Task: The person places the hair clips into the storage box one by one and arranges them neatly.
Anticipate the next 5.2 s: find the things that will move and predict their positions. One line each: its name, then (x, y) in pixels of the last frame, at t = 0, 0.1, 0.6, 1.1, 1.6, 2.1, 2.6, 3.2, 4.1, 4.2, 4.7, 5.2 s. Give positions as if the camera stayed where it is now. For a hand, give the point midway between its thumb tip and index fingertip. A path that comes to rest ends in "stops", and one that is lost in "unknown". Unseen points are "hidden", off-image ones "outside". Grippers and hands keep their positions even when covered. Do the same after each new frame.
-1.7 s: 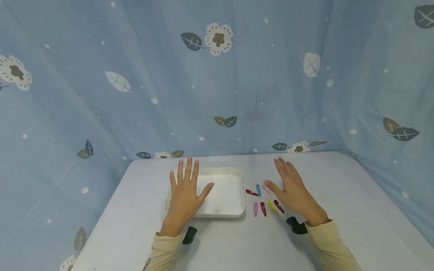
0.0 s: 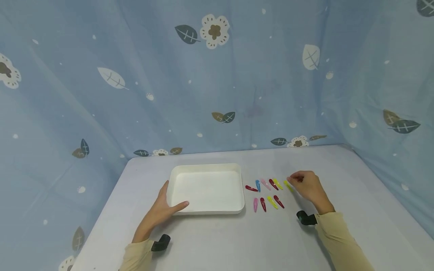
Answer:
yellow hair clip: (288, 185) (288, 185) (287, 184) (286, 185) (285, 186) (285, 186) (285, 186) (282, 184) (272, 180) (271, 179) (259, 174) (246, 169)
right hand: (290, 181) (290, 182) (290, 190) (290, 191) (290, 192) (289, 192) (288, 190) (284, 187) (275, 182) (273, 180) (261, 175) (248, 171)

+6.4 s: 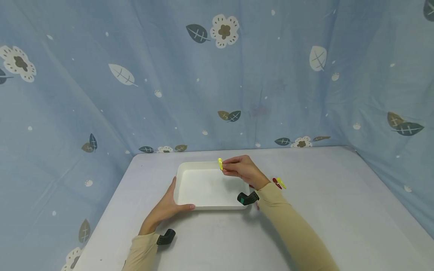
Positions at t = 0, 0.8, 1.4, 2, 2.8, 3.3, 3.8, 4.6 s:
yellow hair clip: (221, 164) (212, 167) (204, 170) (201, 175) (200, 177) stops
right hand: (221, 166) (211, 168) (203, 171) (200, 176) (198, 179) (198, 179) (203, 168) (247, 160)

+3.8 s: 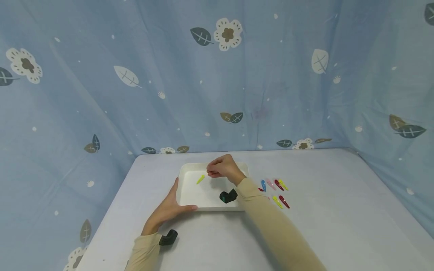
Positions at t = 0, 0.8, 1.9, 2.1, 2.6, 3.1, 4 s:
right hand: (205, 169) (250, 162) (285, 175) (286, 178) (287, 183) (286, 186) (287, 190)

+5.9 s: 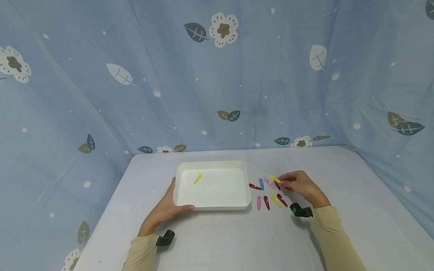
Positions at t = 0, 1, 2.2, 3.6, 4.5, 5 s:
yellow hair clip: (275, 179) (265, 171) (234, 162) (214, 167) (208, 173) (207, 176)
right hand: (280, 183) (268, 173) (238, 164) (217, 170) (212, 176) (211, 179)

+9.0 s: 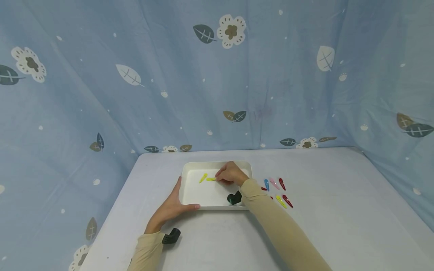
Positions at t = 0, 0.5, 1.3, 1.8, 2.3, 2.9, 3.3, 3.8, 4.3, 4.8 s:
yellow hair clip: (203, 178) (203, 178) (203, 178) (203, 178) (203, 178) (202, 178) (203, 174) (214, 169) (224, 173) (228, 177)
right hand: (214, 180) (216, 177) (217, 177) (216, 178) (208, 174) (203, 177) (204, 171) (218, 170) (227, 175) (231, 177)

